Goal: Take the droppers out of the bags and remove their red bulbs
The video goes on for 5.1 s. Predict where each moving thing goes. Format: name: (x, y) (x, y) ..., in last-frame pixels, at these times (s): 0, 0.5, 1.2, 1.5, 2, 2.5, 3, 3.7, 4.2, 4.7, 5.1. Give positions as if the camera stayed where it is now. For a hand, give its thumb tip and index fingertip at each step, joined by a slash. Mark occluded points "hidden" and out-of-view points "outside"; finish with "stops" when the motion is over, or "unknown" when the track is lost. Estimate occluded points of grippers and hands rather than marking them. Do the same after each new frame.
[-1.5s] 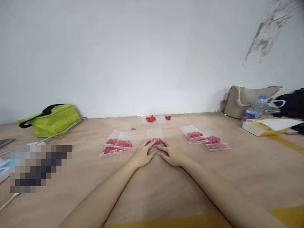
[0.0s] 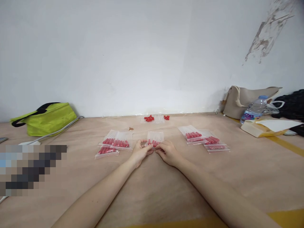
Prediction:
clear zip bag: (155, 139) (155, 140) (154, 141) (154, 141) (154, 141) (154, 144) (153, 144) (158, 149) stops
left hand: (153, 145)/(148, 141) (155, 146)/(148, 140) (156, 149)/(151, 141) (156, 150)/(152, 141) (156, 151)/(154, 144) (154, 153)/(154, 143) (156, 151)/(153, 143) (156, 156)/(160, 146) (156, 155)/(153, 146) (157, 157)/(157, 146) (155, 155)/(157, 146)
right hand: (158, 151)/(156, 151) (158, 149)/(158, 150) (159, 147)/(159, 150) (158, 148)/(159, 150) (158, 149)/(158, 150) (162, 144)/(161, 146) (163, 147)/(159, 146) (167, 143)/(171, 145) (163, 158)/(159, 146) (164, 158)/(164, 152) (164, 155)/(164, 151)

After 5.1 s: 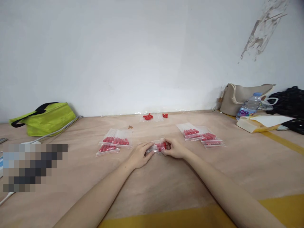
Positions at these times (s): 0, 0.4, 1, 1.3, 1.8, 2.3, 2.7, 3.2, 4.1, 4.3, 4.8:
clear zip bag: (155, 148) (158, 148) (150, 148) (150, 150) (153, 151) (156, 150) (156, 156) (159, 156) (157, 155) (158, 156) (153, 159)
bunch of droppers with red bulbs: (161, 146) (167, 142) (180, 128) (170, 139) (170, 141) (172, 137) stops
bunch of droppers with red bulbs: hidden hidden (149, 144) (150, 145) (152, 146) (154, 147) (156, 151) (163, 150) (170, 136) (166, 137) (166, 141)
left hand: (154, 152)/(156, 143) (154, 152)/(156, 143) (147, 155)/(146, 145) (148, 155)/(147, 146) (148, 150)/(149, 144) (149, 152)/(150, 144) (150, 157)/(153, 147) (151, 158)/(154, 149) (151, 158)/(148, 155) (156, 156)/(159, 147) (146, 149)/(146, 143)
right hand: (163, 152)/(162, 148) (168, 144)/(168, 142) (179, 129)/(177, 126) (171, 141)/(167, 137) (169, 144)/(168, 141) (167, 145)/(163, 144) (161, 154)/(161, 150) (165, 154)/(163, 151) (171, 138)/(167, 137) (168, 140)/(164, 139) (165, 145)/(163, 140)

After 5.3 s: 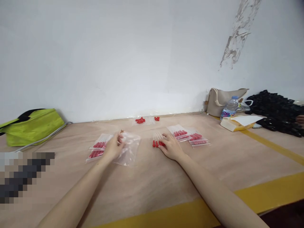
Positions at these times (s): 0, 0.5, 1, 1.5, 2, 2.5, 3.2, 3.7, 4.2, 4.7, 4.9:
clear zip bag: (127, 149) (115, 138) stops
clear zip bag: (114, 144) (114, 144) (118, 144) (138, 145) (137, 144) (138, 146) (137, 145) (137, 148) (140, 155) (140, 159) (141, 158)
left hand: (125, 143)/(123, 140) (113, 139)/(115, 136) (118, 150)/(121, 150) (145, 152)/(145, 155) (141, 153)/(143, 155) (141, 154)/(141, 155) (141, 152)/(144, 154) (135, 147)/(137, 149) (138, 158)/(141, 150) (141, 166)/(142, 152) (140, 165)/(141, 152)
right hand: (160, 146)/(160, 143) (159, 146)/(158, 143) (157, 147)/(156, 144) (152, 151)/(151, 147) (149, 150)/(148, 151) (147, 152)/(146, 152) (146, 152)/(143, 154) (145, 156)/(143, 159) (150, 153)/(147, 152) (152, 153)/(148, 155) (149, 154)/(146, 151)

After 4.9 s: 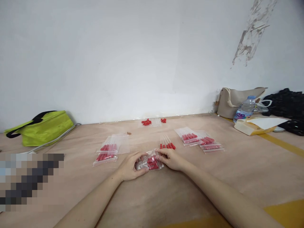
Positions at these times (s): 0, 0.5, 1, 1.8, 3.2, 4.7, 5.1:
bunch of droppers with red bulbs: hidden hidden (154, 165) (180, 132) (175, 143) stops
bunch of droppers with red bulbs: hidden hidden hidden (151, 164) (154, 163) (156, 143) (157, 146)
left hand: (147, 170)/(148, 155) (147, 168)/(148, 155) (147, 170)/(148, 157) (146, 169)/(148, 158) (148, 167)/(151, 156) (159, 176)/(165, 166) (159, 176)/(165, 166)
right hand: (156, 158)/(153, 154) (157, 165)/(153, 158) (155, 166)/(157, 161) (181, 133)/(180, 132) (156, 170)/(155, 164) (155, 146)/(152, 143) (153, 151)/(153, 148)

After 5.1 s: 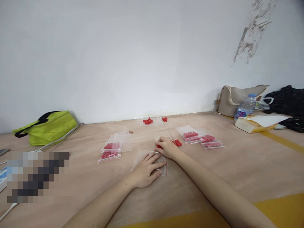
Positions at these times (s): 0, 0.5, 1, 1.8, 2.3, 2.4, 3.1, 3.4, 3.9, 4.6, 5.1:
clear zip bag: (150, 163) (150, 166) (130, 149) (139, 140) (139, 140) (139, 140) (138, 141) (137, 142) (121, 142) stops
clear zip bag: (112, 144) (112, 144) (112, 144) (110, 144) (125, 141) (123, 138) (160, 175) (159, 174) (159, 170) (164, 169) (164, 167)
left hand: (161, 173)/(167, 163) (152, 159)/(149, 157) (129, 142)/(128, 137) (107, 140)/(103, 139) (115, 141)/(120, 141) (115, 142)/(120, 141) (131, 138)/(121, 138) (131, 141)/(125, 142) (114, 135)/(117, 130) (168, 180)/(168, 161) (166, 156)/(175, 156)
right hand: (155, 149)/(155, 146) (165, 150)/(164, 150) (166, 158)/(161, 154) (166, 157)/(163, 155) (166, 159)/(164, 160) (165, 159)/(163, 159) (162, 166)/(160, 155) (162, 165)/(160, 154) (164, 158)/(154, 150) (171, 161)/(178, 166) (171, 167)/(178, 171)

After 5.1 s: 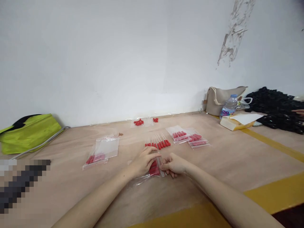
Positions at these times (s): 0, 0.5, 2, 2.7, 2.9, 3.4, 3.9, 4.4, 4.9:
left hand: (154, 158)/(163, 157) (159, 160)/(163, 164) (151, 157)/(156, 160) (147, 177)/(149, 160) (146, 177)/(149, 160) (146, 178)/(149, 160) (145, 177)/(149, 160) (145, 178)/(150, 161) (144, 179)/(148, 162)
right hand: (159, 168)/(165, 171) (158, 168)/(167, 170) (165, 165)/(163, 167) (157, 176)/(155, 166) (156, 177)/(154, 169) (158, 176)/(154, 169) (156, 176)/(154, 167) (158, 177)/(155, 168) (160, 175)/(156, 168)

